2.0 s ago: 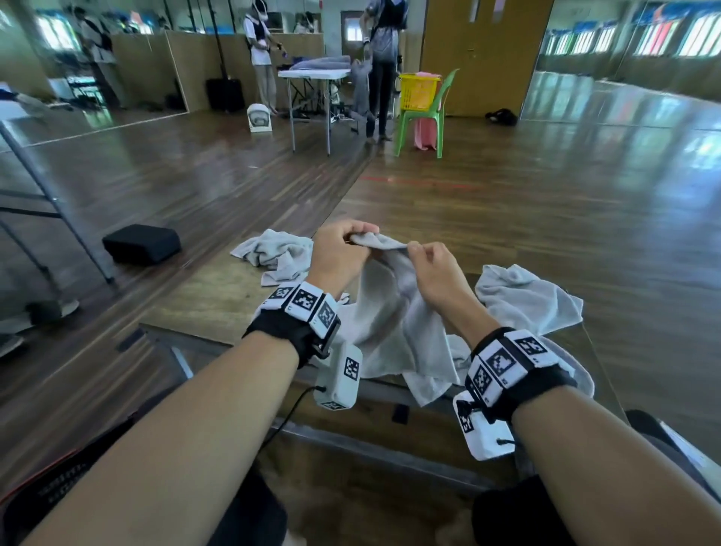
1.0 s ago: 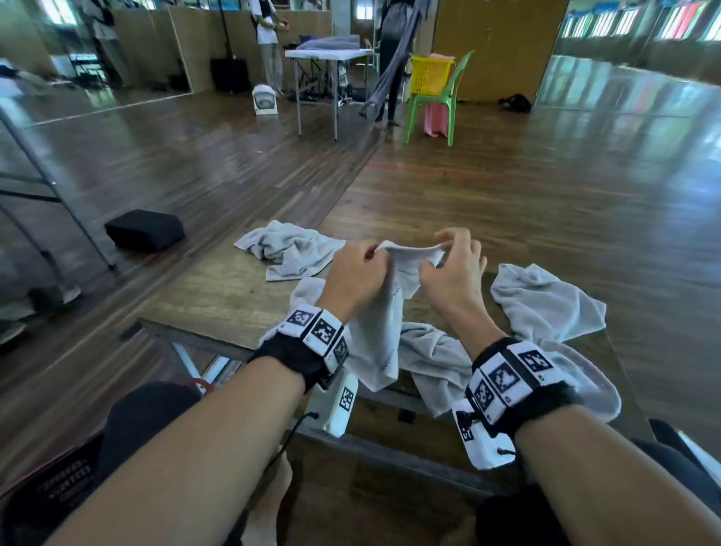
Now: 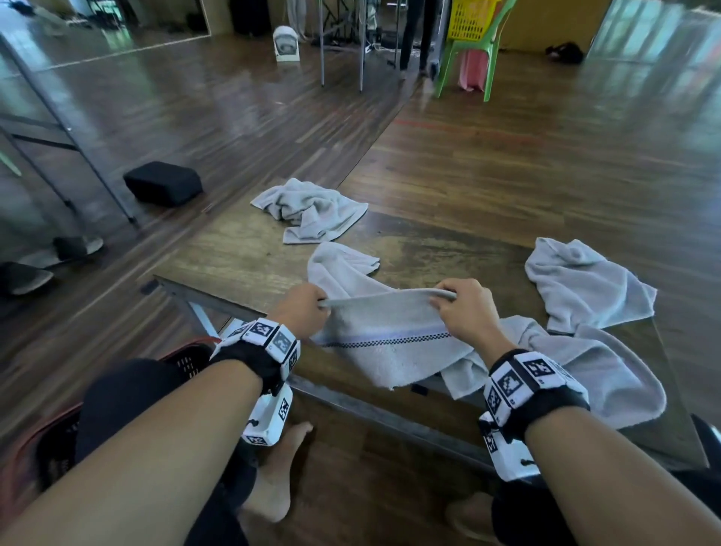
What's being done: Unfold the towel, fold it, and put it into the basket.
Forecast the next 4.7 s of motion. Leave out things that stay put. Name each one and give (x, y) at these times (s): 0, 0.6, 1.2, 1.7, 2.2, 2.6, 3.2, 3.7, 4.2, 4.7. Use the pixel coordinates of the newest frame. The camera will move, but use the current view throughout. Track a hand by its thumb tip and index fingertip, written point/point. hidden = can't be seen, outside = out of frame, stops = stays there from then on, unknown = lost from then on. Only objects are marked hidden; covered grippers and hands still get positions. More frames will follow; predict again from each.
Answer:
light grey towel with checkered stripe: (377, 321) (358, 310) (465, 199) (445, 295) (430, 302) (423, 297) (451, 285) (441, 299) (421, 329) (427, 320)
left hand: (322, 312)/(317, 322) (340, 292)/(345, 298) (406, 154)/(413, 158) (400, 258)/(374, 266) (405, 285)/(408, 291) (402, 285)/(396, 295) (424, 251)/(417, 262) (416, 248)/(427, 251) (393, 328)/(386, 324) (424, 275)/(414, 285)
right hand: (432, 299)/(431, 309) (352, 300)/(350, 306) (537, 187)/(529, 186) (540, 272)/(548, 294) (460, 283)/(460, 294) (442, 288)/(461, 303) (479, 240)/(473, 239) (478, 275)/(475, 280) (456, 328)/(451, 334) (450, 304)/(441, 302)

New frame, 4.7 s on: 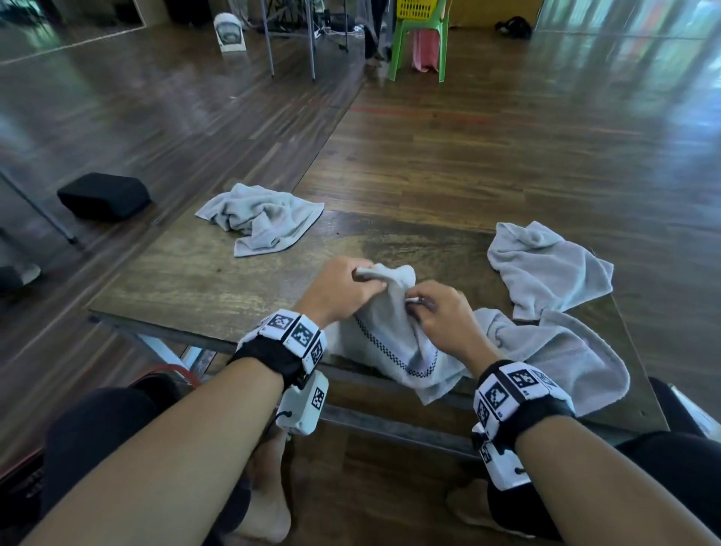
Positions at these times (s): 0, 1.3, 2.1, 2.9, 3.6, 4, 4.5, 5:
light grey towel with checkered stripe: (389, 329) (432, 162) (422, 223) (409, 315) (412, 313) (407, 316) (411, 273) (405, 286)
left hand: (380, 283)/(371, 294) (362, 117)/(373, 122) (342, 207)/(341, 216) (316, 302)/(318, 312) (310, 249)/(305, 276) (329, 262)/(321, 278) (351, 209)/(344, 220) (360, 232)/(354, 237)
right hand: (412, 308)/(402, 307) (517, 121)/(506, 130) (517, 223)/(512, 234) (514, 325)/(514, 340) (519, 264)/(513, 283) (499, 270)/(507, 293) (482, 209)/(484, 220) (456, 237)/(458, 241)

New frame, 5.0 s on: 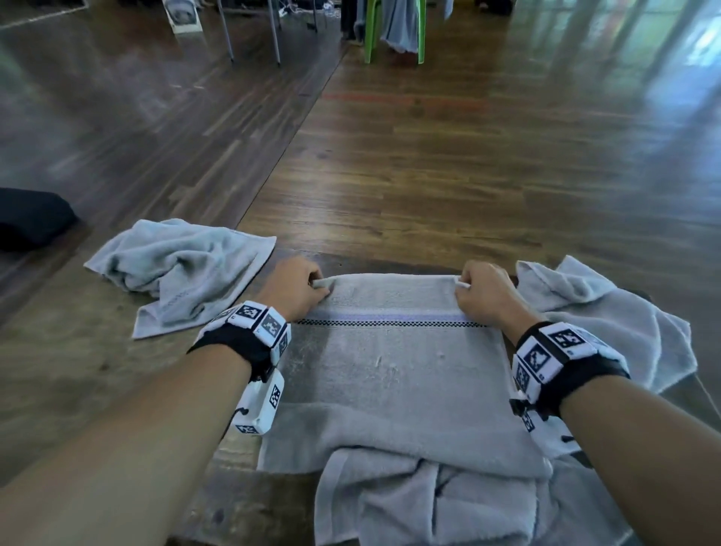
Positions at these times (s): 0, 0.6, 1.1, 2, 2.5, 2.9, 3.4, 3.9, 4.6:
light grey towel with checkered stripe: (394, 366) (402, 393) (410, 399) (415, 458) (418, 487) (416, 491) (409, 484) (413, 478) (425, 437)
left hand: (325, 286)/(316, 295) (307, 369)/(295, 365) (303, 372)/(300, 383) (269, 430)/(291, 396) (269, 481)/(267, 470) (263, 497)/(243, 483) (238, 461)/(244, 450) (237, 455)/(247, 443) (205, 312)/(218, 311)
right hand: (463, 287)/(467, 294) (494, 361)/(500, 365) (506, 396)/(511, 411) (571, 460)/(584, 500) (596, 496)/(587, 510) (599, 472)/(596, 476) (588, 467)/(622, 492) (601, 465)/(589, 465) (690, 330)/(663, 325)

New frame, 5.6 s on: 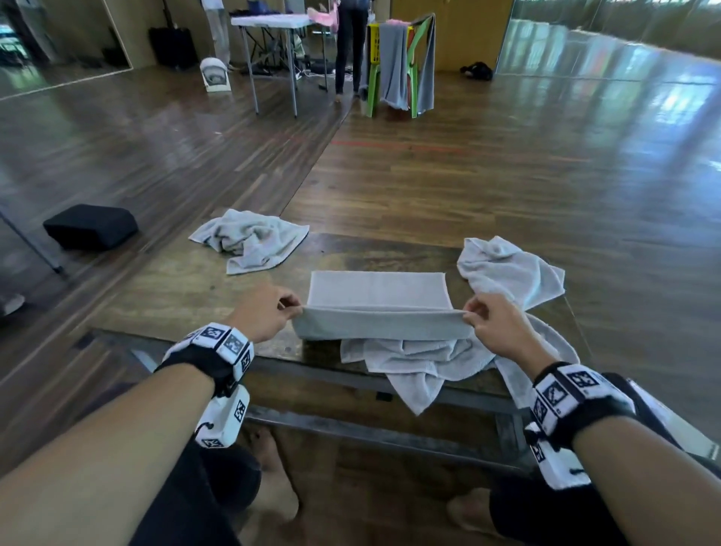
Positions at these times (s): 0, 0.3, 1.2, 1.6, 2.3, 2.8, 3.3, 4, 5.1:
light grey towel with checkered stripe: (381, 306) (381, 300) (378, 299) (385, 271) (385, 329) stops
left hand: (301, 306)/(299, 309) (306, 281)/(303, 284) (316, 275)/(312, 280) (312, 243)/(309, 248) (310, 345)/(299, 352) (303, 337)/(296, 355) (304, 350)/(299, 350) (344, 324)/(339, 313) (366, 324)/(357, 302)
right hand: (465, 315)/(465, 318) (457, 287)/(458, 292) (439, 272)/(438, 275) (459, 242)/(454, 245) (468, 343)/(471, 350) (473, 329)/(476, 343) (474, 350)/(481, 361) (420, 324)/(425, 309) (399, 320)/(416, 300)

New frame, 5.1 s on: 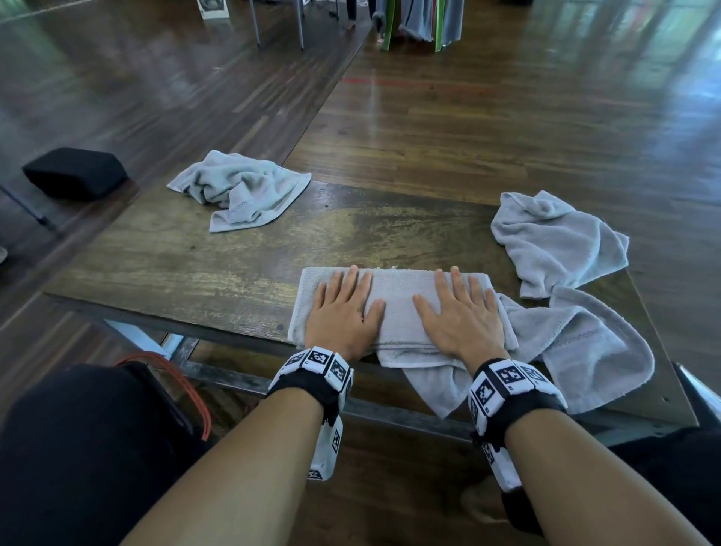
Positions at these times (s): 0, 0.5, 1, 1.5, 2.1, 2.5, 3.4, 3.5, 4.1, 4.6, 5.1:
light grey towel with checkered stripe: (398, 310) (394, 309) (388, 309) (396, 309) (396, 305) (378, 271) (350, 282) (352, 284) (356, 265) (352, 274) (338, 319)
long crumpled grey towel: (539, 335) (539, 335) (539, 335) (539, 335) (539, 335) (539, 335) (532, 341) (552, 345) stops
left hand: (378, 299)/(366, 270) (359, 295)/(349, 267) (329, 298)/(318, 273) (325, 302)/(315, 276) (325, 301)/(315, 275) (325, 304)/(313, 270) (297, 297)/(300, 294) (305, 300)/(313, 307) (304, 301)/(323, 286) (305, 281)/(315, 272) (292, 296)/(296, 301)
right hand: (420, 296)/(441, 269) (426, 296)/(449, 270) (425, 296)/(447, 270) (477, 297)/(496, 301) (463, 271)/(469, 270) (408, 202)/(399, 197) (423, 312)/(440, 296) (439, 310)/(454, 286) (383, 309)/(379, 311) (382, 306)/(380, 299) (365, 320)/(375, 322)

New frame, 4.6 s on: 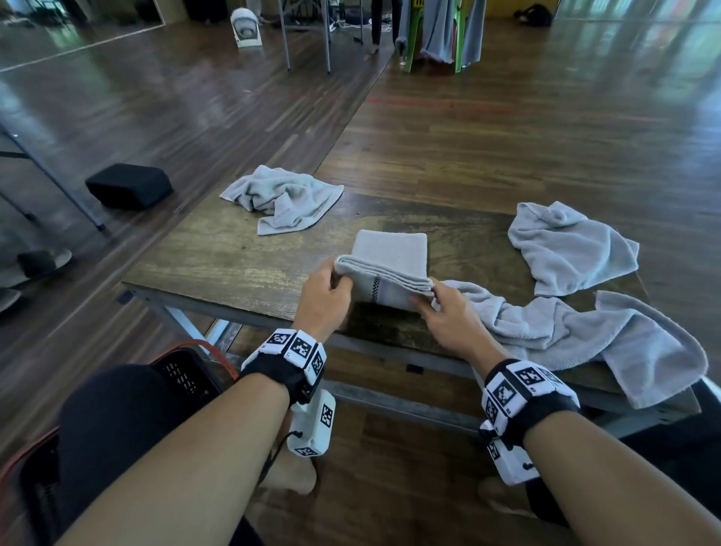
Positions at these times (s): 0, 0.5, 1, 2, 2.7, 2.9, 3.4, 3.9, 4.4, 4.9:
light grey towel with checkered stripe: (386, 268) (373, 306) (376, 297) (377, 294) (374, 294) (373, 294) (369, 300) stops
left hand: (347, 273)/(355, 266) (334, 287)/(337, 291) (340, 284)/(335, 298) (343, 276)/(335, 283) (360, 298)/(351, 269) (362, 297)/(351, 271) (359, 295)/(347, 276) (355, 287)/(329, 266) (346, 294)/(325, 285) (353, 312)/(335, 315)
right hand: (412, 295)/(409, 290) (398, 306)/(406, 310) (407, 286)/(408, 285) (411, 277)/(416, 278) (382, 293)/(379, 268) (381, 293)/(374, 269) (380, 297)/(382, 287) (365, 301)/(372, 276) (366, 302)/(378, 276) (376, 321)/(376, 292)

